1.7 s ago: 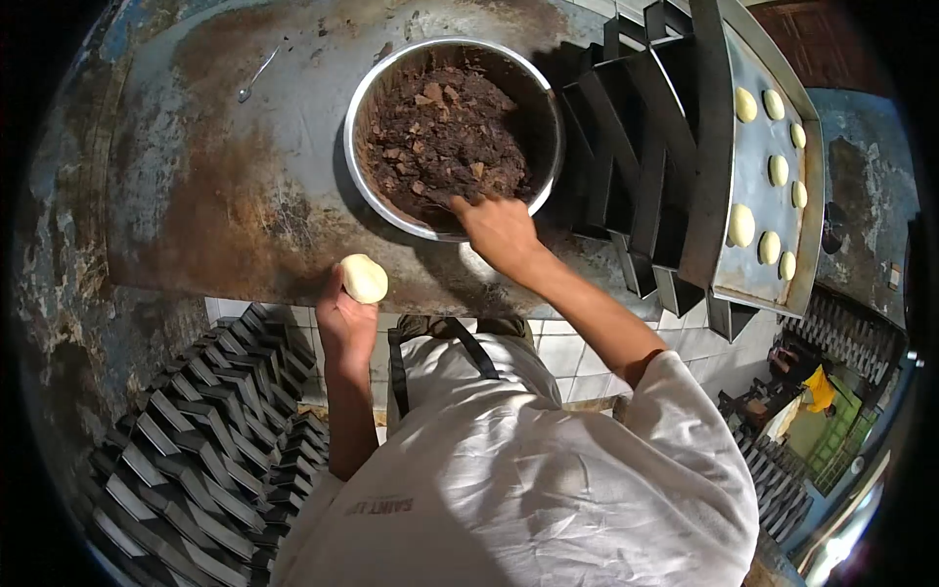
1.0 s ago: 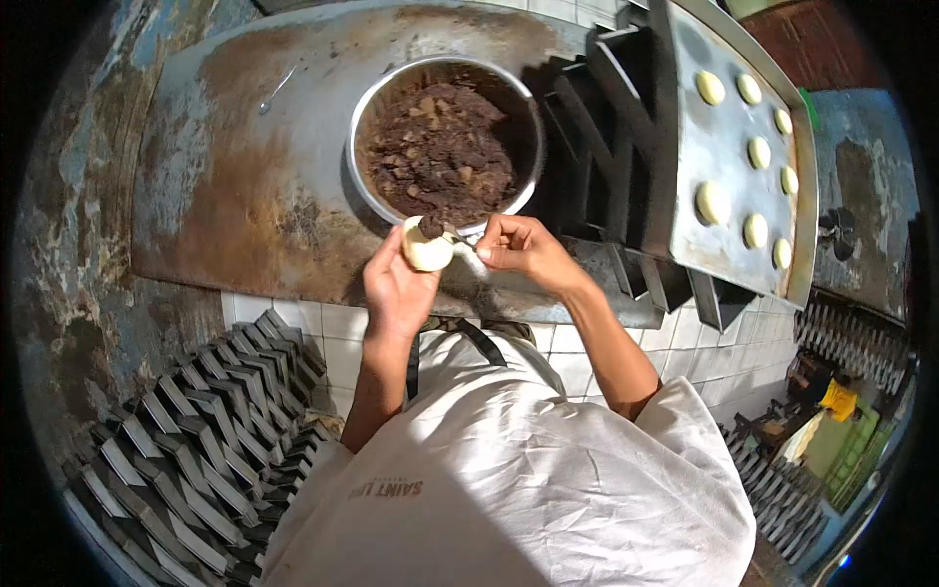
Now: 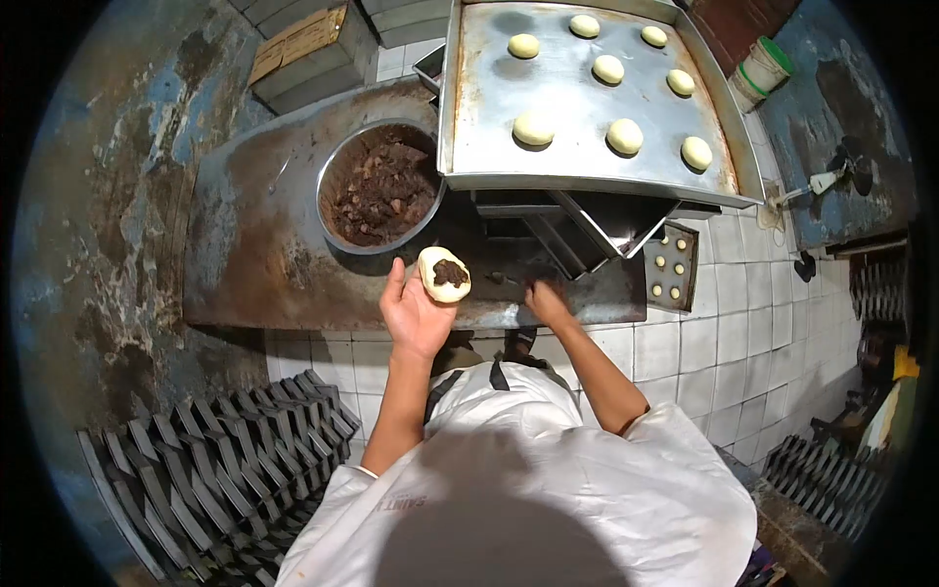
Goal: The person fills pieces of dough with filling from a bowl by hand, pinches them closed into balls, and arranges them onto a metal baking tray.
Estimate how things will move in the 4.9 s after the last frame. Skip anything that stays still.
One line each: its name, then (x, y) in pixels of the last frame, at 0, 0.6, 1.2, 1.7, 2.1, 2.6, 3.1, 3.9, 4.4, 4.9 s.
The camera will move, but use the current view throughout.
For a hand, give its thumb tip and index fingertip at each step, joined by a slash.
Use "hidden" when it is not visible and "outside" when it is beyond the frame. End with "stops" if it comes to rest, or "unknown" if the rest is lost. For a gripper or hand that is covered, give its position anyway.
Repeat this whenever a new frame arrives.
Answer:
pale dough ball: (443, 274) (443, 271) (338, 281) (316, 283) (323, 263) (316, 269) (321, 276) (345, 254) (459, 156) outside
small metal spoon: (509, 282) hidden hidden hidden hidden hidden hidden hidden hidden (495, 249)
left hand: (395, 263)/(427, 248) (425, 302)/(432, 253) (308, 291)/(318, 263) (284, 272)/(302, 264) (297, 256)/(319, 243) (283, 258)/(298, 253) (281, 251)/(316, 245) (332, 248)/(348, 245) (411, 149)/(456, 160) (324, 229)/(330, 216)
right hand: (521, 288)/(529, 284) (442, 292)/(436, 236) (337, 289)/(342, 268) (304, 293)/(302, 272) (303, 289)/(300, 258) (299, 273)/(302, 250) (308, 277)/(318, 259) (345, 265)/(357, 252) (437, 181)/(455, 139) (511, 13)/outside

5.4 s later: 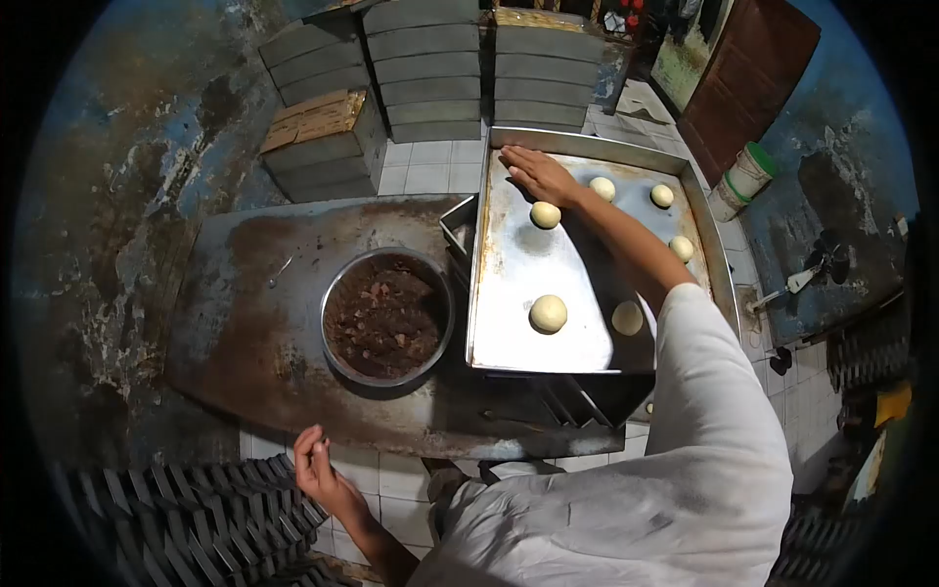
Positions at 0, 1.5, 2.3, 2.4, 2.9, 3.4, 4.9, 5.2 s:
pale dough ball: (546, 214) (393, 443) (315, 411) (314, 408) (388, 379) (445, 391) (415, 382) (421, 397)
small metal spoon: (506, 418) (493, 418) (426, 397) (416, 394) (360, 373) (493, 421) hidden hidden
left hand: (316, 444)/(318, 434) (362, 432)/(384, 427) (276, 384)/(287, 384) (275, 383)/(286, 381) (334, 358)/(345, 354) (407, 393)/(430, 391) (340, 417)/(353, 415) (318, 432)/(343, 437)
right hand: (509, 171)/(499, 151) (499, 438)/(497, 430) (360, 357)/(364, 355) (359, 357)/(367, 357) (370, 378)/(380, 381) (501, 432)/(507, 432) (354, 452)/(355, 425) (338, 451)/(340, 440)

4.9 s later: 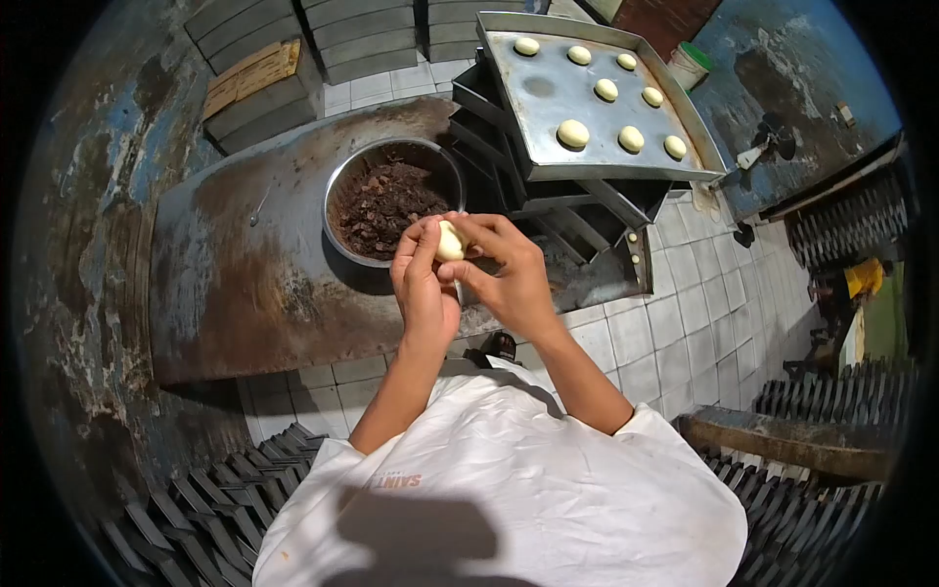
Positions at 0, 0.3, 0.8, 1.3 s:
pale dough ball: (449, 242) (448, 258) (421, 260) (454, 240)
left hand: (431, 228)/(445, 222) (421, 236)/(453, 230) (406, 244)/(424, 238) (437, 209)/(454, 217)
right hand: (458, 259)/(457, 222) (446, 256)/(449, 238) (434, 264)/(432, 246) (457, 247)/(458, 225)

